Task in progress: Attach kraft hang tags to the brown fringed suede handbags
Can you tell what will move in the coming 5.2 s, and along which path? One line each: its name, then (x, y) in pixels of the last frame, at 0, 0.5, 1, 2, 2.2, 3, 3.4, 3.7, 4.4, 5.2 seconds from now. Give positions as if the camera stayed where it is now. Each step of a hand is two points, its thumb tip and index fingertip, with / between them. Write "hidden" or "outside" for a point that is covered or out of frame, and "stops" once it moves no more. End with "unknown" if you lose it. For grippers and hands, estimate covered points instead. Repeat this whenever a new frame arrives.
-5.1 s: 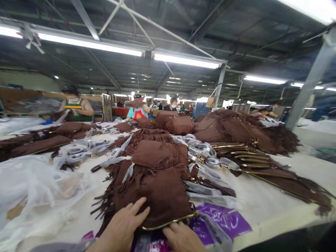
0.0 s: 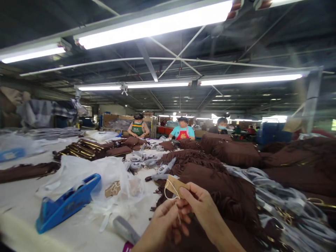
kraft hang tag with white string: (176, 186) (217, 246) outside hidden hidden hidden hidden hidden hidden hidden
left hand: (175, 202)/(181, 208) (166, 225)/(160, 234) (178, 222)/(177, 232) unknown
right hand: (178, 188)/(179, 196) (224, 242)/outside (177, 224)/(176, 226) unknown

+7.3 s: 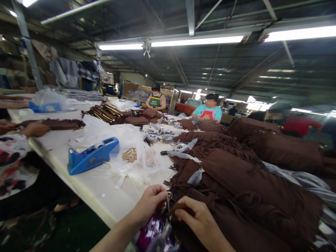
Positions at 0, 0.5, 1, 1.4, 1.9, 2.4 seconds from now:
kraft hang tag with white string: (177, 209) (175, 200) (175, 204) (176, 202) stops
left hand: (170, 194)/(165, 198) (168, 194)/(166, 198) (168, 196)/(169, 199) (170, 202)/(169, 203) (168, 195)/(165, 198) (169, 199)/(173, 195)
right hand: (177, 211)/(176, 217) (173, 202)/(176, 206) (173, 206)/(178, 210) (174, 204)/(179, 208) (176, 201)/(178, 205) (176, 202)/(178, 208)

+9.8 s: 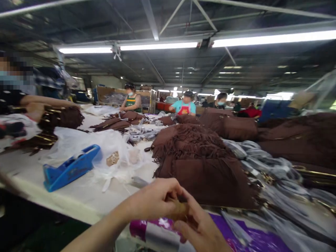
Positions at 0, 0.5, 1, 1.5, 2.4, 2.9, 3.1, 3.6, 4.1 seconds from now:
kraft hang tag with white string: (178, 209) hidden hidden hidden hidden (198, 219) (196, 218) (188, 216) (188, 211)

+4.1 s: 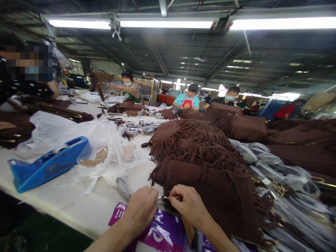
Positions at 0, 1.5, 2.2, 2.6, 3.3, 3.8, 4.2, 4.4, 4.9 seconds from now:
kraft hang tag with white string: (189, 230) hidden hidden (170, 217) (171, 221) (173, 220) (173, 221) (173, 221) (172, 227)
left hand: (150, 202)/(155, 205) (159, 205)/(164, 207) (158, 203)/(161, 208) (156, 198)/(158, 203) (155, 209)/(156, 212) (155, 210)/(154, 213) (155, 210)/(154, 213) (155, 210)/(154, 213) (155, 208)/(161, 209)
right hand: (175, 198)/(172, 204) (168, 206)/(171, 217) (169, 204)/(165, 210) (169, 197)/(168, 202) (172, 199)/(172, 206) (174, 195)/(176, 204) (176, 199)/(179, 208) (176, 201)/(178, 209) (173, 203)/(172, 210)

